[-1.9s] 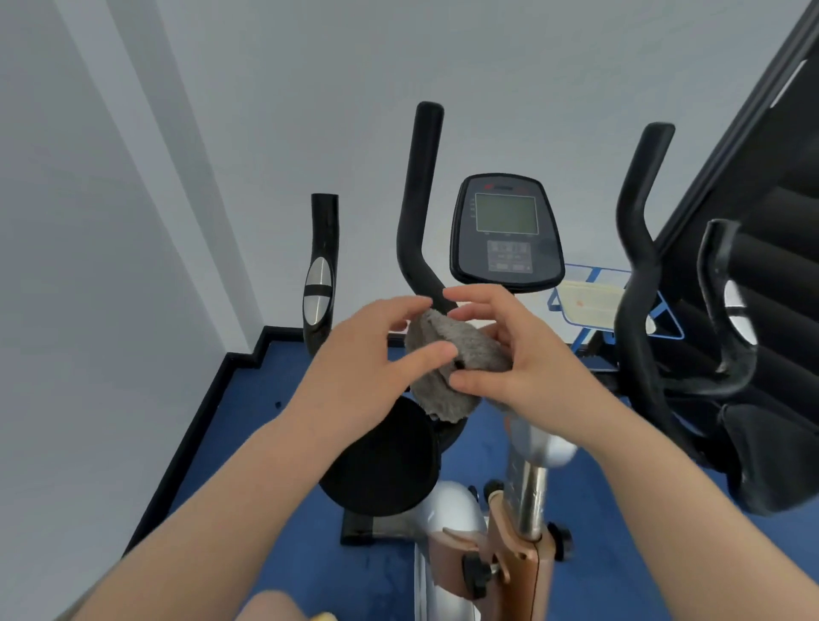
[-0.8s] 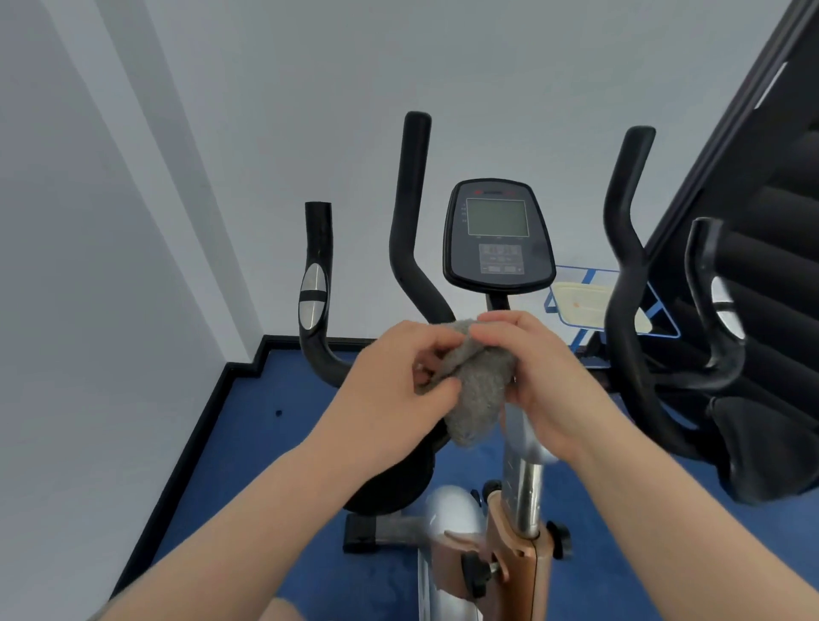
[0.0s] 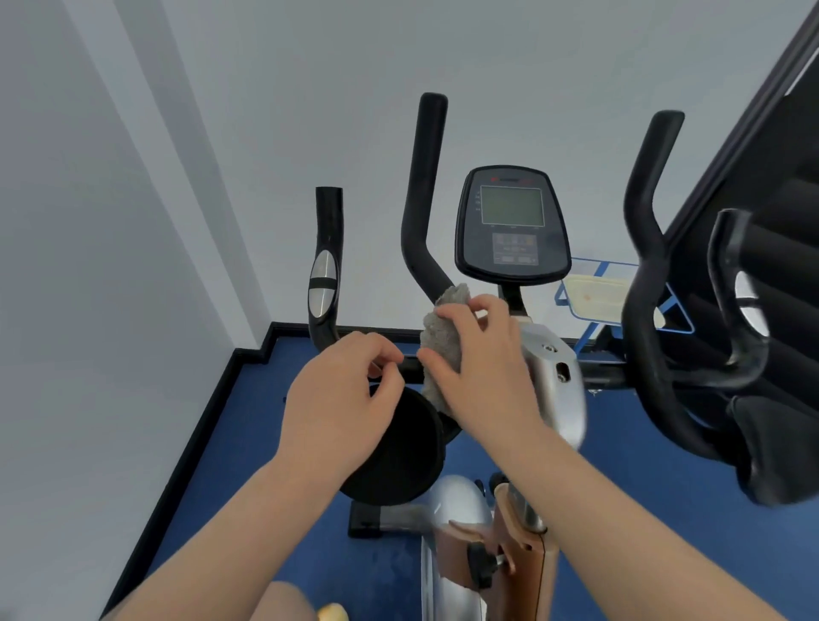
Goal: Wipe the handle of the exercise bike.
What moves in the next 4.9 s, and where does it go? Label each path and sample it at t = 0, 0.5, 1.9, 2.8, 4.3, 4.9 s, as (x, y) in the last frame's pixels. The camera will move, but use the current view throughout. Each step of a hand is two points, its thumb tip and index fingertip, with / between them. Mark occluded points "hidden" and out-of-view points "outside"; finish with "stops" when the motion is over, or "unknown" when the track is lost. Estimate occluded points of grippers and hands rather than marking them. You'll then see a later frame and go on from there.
gray cleaning cloth: (443, 343) (455, 363) (438, 301) (427, 293) (415, 203) (432, 201)
left hand: (390, 364)/(406, 361) (389, 365)/(403, 366) (382, 380)/(397, 376) (336, 268)/(354, 262) (358, 259)/(372, 250) (363, 264)/(375, 255)
right hand: (423, 343)/(435, 308) (435, 379)/(438, 367) (428, 296)/(432, 267) (409, 265)/(405, 260) (406, 158)/(408, 153) (443, 169)/(448, 171)

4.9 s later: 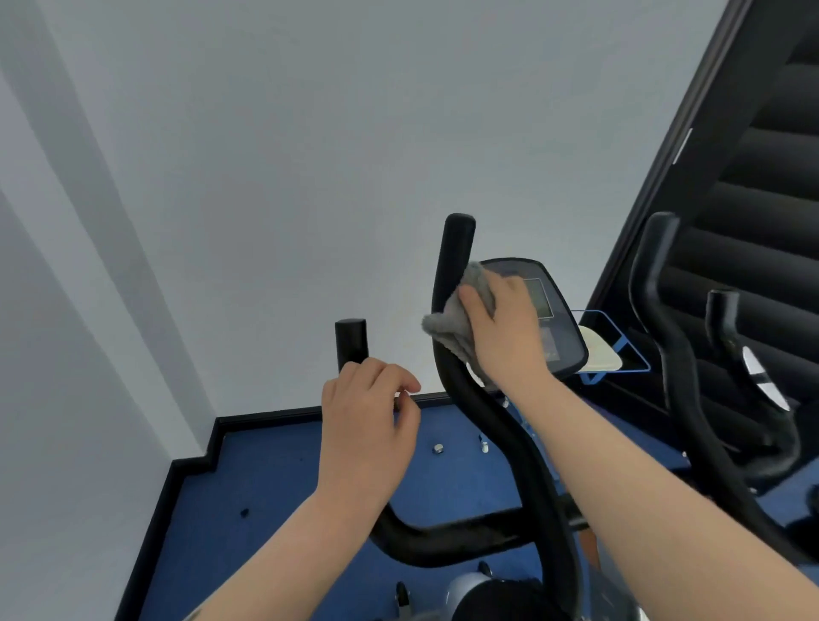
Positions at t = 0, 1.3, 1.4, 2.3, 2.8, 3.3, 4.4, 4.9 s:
gray cleaning cloth: (458, 318) (453, 307) (449, 301) (485, 375) (489, 388) (548, 473) (556, 500) (484, 432)
left hand: (397, 402)/(415, 395) (398, 405)/(413, 398) (397, 405)/(412, 398) (398, 402)/(414, 398) (392, 399)/(408, 395) (424, 420)/(450, 418) (483, 543)/(501, 531) (473, 541)/(491, 527)
right hand: (470, 285)/(470, 284) (443, 306)/(479, 282) (439, 300)/(466, 270) (476, 368)/(475, 354) (488, 392)/(479, 375) (545, 491)/(534, 463) (546, 518)/(536, 475) (498, 461)/(475, 447)

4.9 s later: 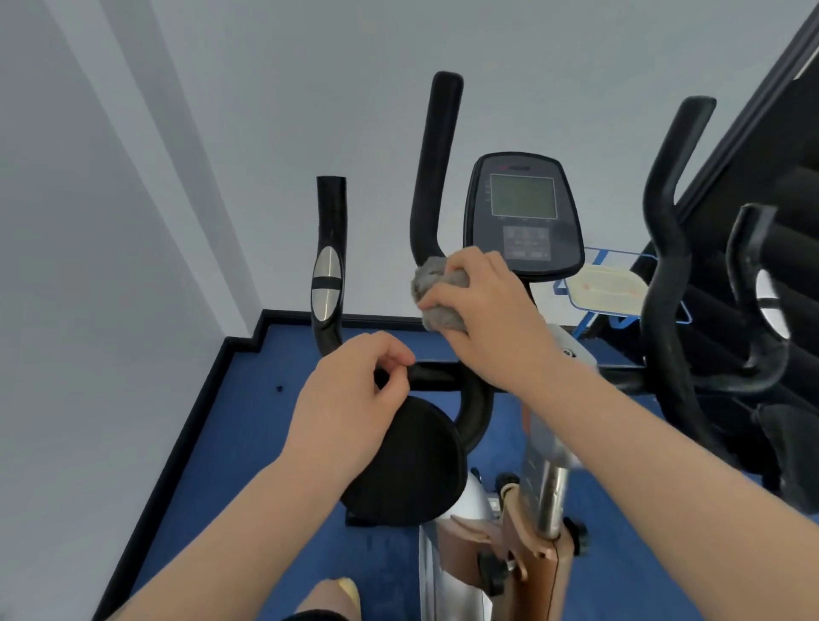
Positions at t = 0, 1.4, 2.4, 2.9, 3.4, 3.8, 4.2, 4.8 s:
gray cleaning cloth: (438, 293) (416, 225) (477, 102) (451, 164) (455, 191) (429, 146) (421, 195) (445, 241)
left hand: (401, 369)/(417, 360) (373, 262)/(392, 252) (371, 265)/(392, 260) (371, 269)/(393, 266) (374, 267)/(394, 264) (373, 267)/(393, 265) (371, 268)/(390, 266) (365, 264)/(388, 261)
right hand: (445, 320)/(428, 306) (400, 226)/(397, 215) (464, 84)/(468, 66) (458, 146)/(446, 153) (459, 165)/(449, 178) (420, 152)/(428, 129) (413, 198)/(413, 178) (447, 250)/(437, 223)

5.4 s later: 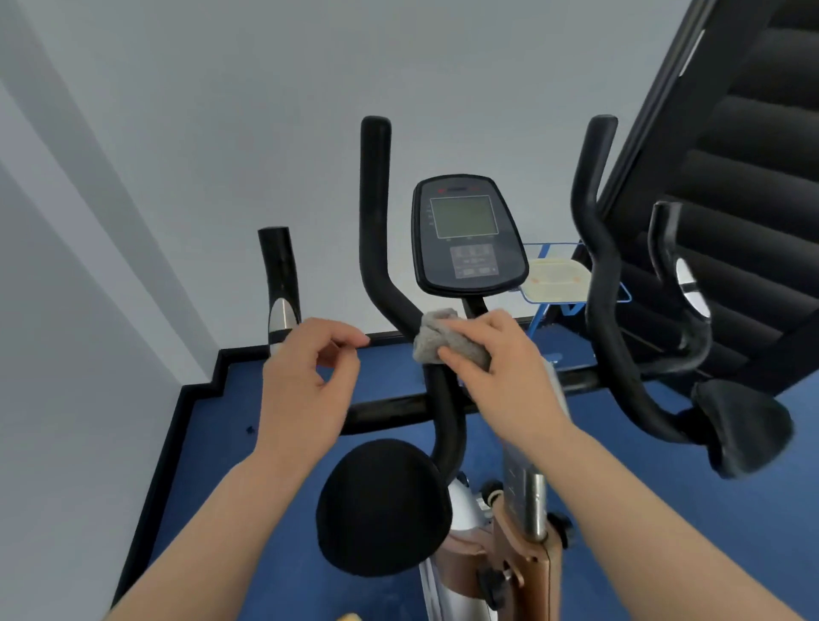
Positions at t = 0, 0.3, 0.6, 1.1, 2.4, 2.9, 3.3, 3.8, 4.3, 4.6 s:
gray cleaning cloth: (444, 339) (459, 368) (462, 407) (453, 512) (367, 571) (468, 373) (467, 401) (493, 382) (519, 408) (520, 403)
left hand: (346, 351)/(369, 343) (391, 406)/(413, 405) (381, 421)/(404, 418) (371, 420)/(392, 419) (364, 417)/(389, 440) (407, 422)/(413, 441) (402, 420)/(411, 440) (402, 421)/(414, 439) (448, 417)/(448, 428) (442, 428)/(431, 443)
right hand: (439, 349)/(434, 318) (452, 384)/(448, 349) (453, 422)/(450, 385) (439, 476)/(426, 473) (351, 517)/(350, 487) (467, 378)/(470, 367) (472, 391)/(468, 382) (513, 378)/(514, 374) (528, 420)/(534, 382) (525, 420)/(527, 373)

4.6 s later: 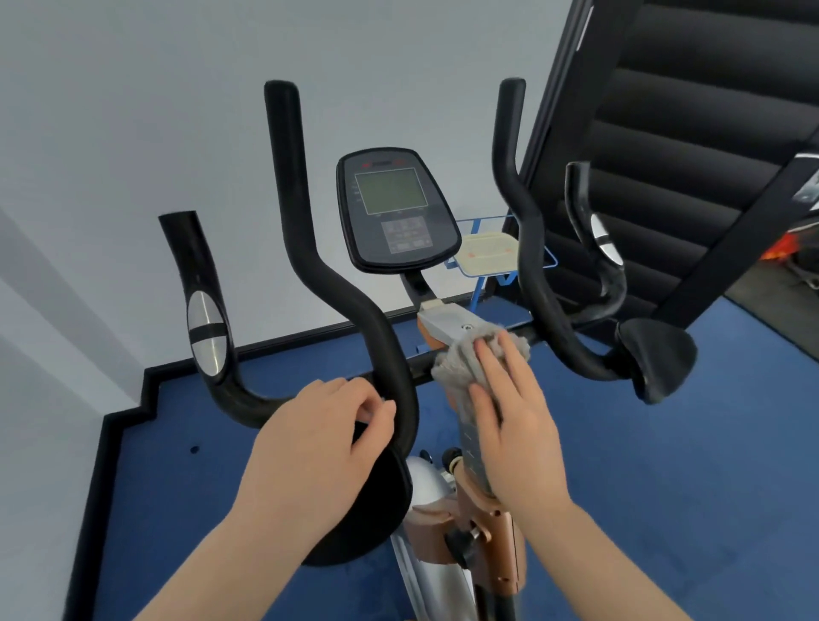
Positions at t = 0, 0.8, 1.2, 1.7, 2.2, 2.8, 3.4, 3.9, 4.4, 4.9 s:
gray cleaning cloth: (467, 366) (427, 327) (414, 317) (413, 319) (421, 339) (363, 370) (289, 384) (266, 401) (239, 389) (294, 393)
left hand: (393, 400)/(384, 418) (390, 403)/(380, 414) (390, 403)/(380, 418) (386, 402)/(377, 412) (391, 403)/(382, 425) (297, 444)/(329, 422) (238, 429)/(257, 421) (190, 401)/(197, 383) (179, 374)/(196, 345) (206, 383)/(215, 361)
right hand: (474, 381)/(471, 336) (444, 318)/(430, 317) (425, 308)/(428, 307) (429, 323)/(424, 298) (428, 358)/(426, 318) (366, 392)/(366, 359) (277, 399)/(276, 377) (261, 419)/(266, 400) (241, 392)/(234, 375) (304, 395)/(286, 385)

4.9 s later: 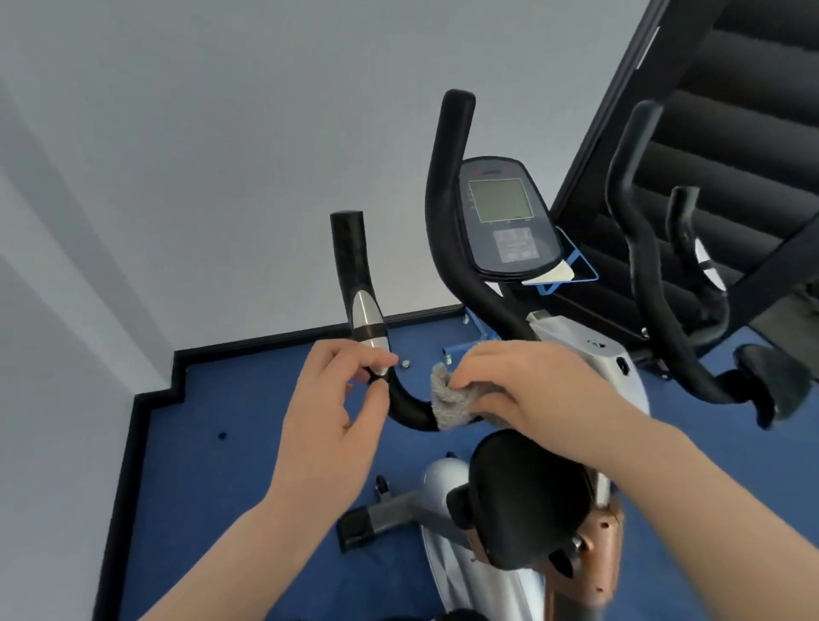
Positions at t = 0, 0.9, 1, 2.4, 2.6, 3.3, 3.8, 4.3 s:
gray cleaning cloth: (456, 398) (481, 404) (467, 403) (575, 442) (580, 462) (565, 437) (591, 481) (551, 411)
left hand: (379, 383)/(402, 363) (479, 450)/(493, 461) (473, 446)/(484, 459) (517, 431)/(525, 428) (513, 429)/(526, 431) (518, 433)/(527, 433) (517, 434)/(526, 434) (512, 434)/(520, 431)
right hand: (466, 401)/(446, 390) (490, 412)/(469, 395) (462, 410)/(447, 395) (557, 417)/(553, 409) (561, 440)/(574, 446) (549, 421)/(563, 426) (568, 457)/(571, 459) (544, 395)/(547, 397)

